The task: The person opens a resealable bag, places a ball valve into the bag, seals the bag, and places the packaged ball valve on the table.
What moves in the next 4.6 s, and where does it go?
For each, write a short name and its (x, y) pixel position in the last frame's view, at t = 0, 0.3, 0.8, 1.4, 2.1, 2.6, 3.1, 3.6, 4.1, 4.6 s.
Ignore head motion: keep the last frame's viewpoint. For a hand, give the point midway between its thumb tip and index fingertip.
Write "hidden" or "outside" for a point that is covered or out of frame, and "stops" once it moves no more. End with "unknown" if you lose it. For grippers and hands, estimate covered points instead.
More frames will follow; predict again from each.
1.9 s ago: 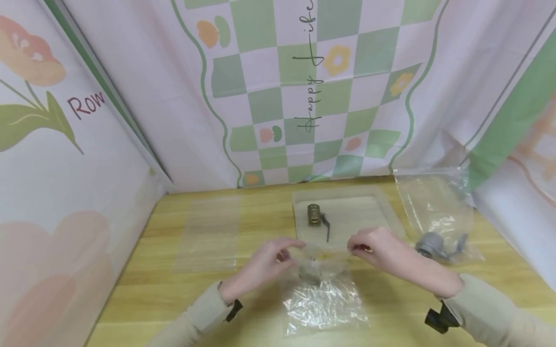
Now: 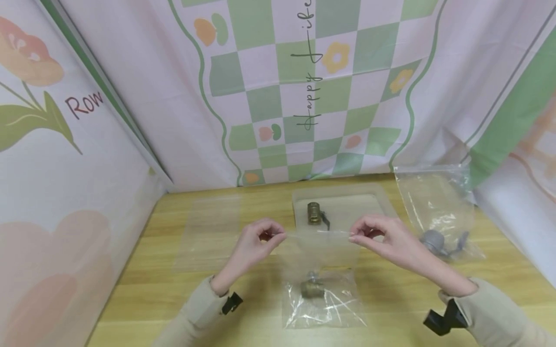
left hand: (297, 236) (300, 237) (302, 238) (306, 240) (309, 241) (313, 242) (316, 244) (318, 244) (320, 247) (311, 246)
right hand: (363, 238) (361, 238) (356, 239) (350, 241) (346, 240) (341, 243) (336, 244) (332, 245) (332, 247) (337, 245)

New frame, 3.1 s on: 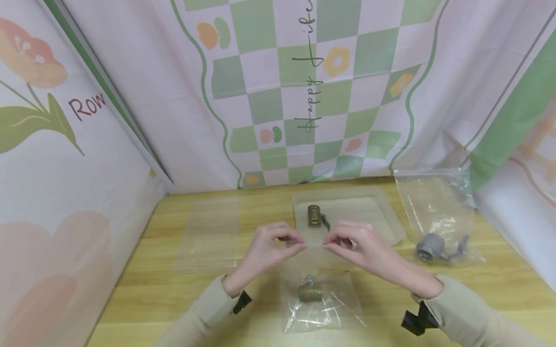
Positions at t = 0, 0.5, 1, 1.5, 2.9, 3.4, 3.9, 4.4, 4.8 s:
left hand: (317, 246) (318, 246) (320, 249) (311, 248) (288, 241) (287, 242) (298, 242) (303, 243) (299, 240)
right hand: (336, 246) (333, 247) (332, 249) (337, 247) (362, 244) (367, 242) (367, 249) (351, 263) (344, 272)

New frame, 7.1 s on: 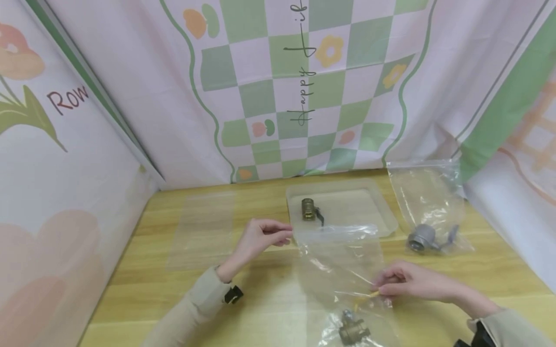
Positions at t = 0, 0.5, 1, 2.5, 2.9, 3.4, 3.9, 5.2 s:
clear resealable plastic bag: (346, 292) (362, 291) (378, 289) (389, 283) (395, 281) (395, 281) (390, 278) (390, 278)
brass ball valve with yellow handle: (354, 330) (369, 327) (384, 324) (404, 316) (411, 314) stops
left hand: (302, 232) (290, 234) (277, 236) (276, 239) (275, 238) (274, 238) (271, 235) (210, 214)

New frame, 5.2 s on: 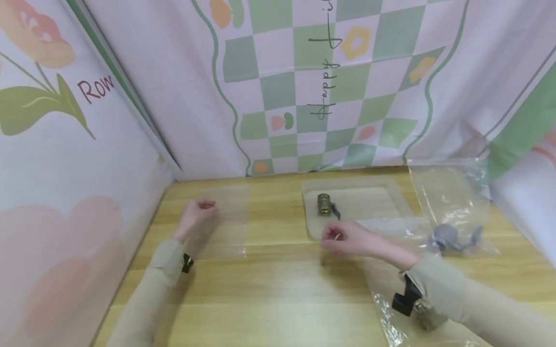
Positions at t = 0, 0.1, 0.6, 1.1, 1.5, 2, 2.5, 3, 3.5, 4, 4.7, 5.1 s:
clear resealable plastic bag: (218, 221) (218, 221) (218, 221) (218, 221) (218, 221) (222, 220) (221, 222) (228, 228) (245, 235) (259, 240) (278, 254) (284, 264)
left hand: (227, 206) (226, 205) (221, 199) (209, 198) (211, 201) (213, 203) (214, 205) (224, 201) (235, 200) (246, 203) (264, 212) (269, 221)
right hand: (334, 245) (326, 246) (292, 244) (266, 238) (255, 234) (252, 234) (248, 238) (265, 242) (286, 251) (299, 259) (324, 273) (333, 263)

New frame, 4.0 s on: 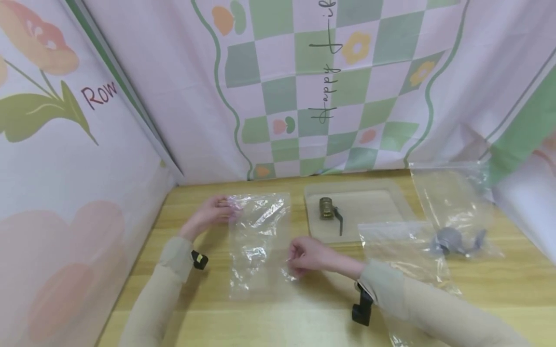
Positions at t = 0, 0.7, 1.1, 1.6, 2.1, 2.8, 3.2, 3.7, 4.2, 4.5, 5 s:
clear resealable plastic bag: (261, 245) (280, 259) (287, 269) (300, 285) (306, 282) (308, 280) stops
left hand: (247, 207) (266, 217) (271, 225) (285, 236) (294, 239) (299, 241) (303, 243) (306, 239) (307, 243) (309, 246) (306, 242)
right hand: (301, 264) (327, 278) (336, 267) (341, 238) (338, 233) (333, 238) stops

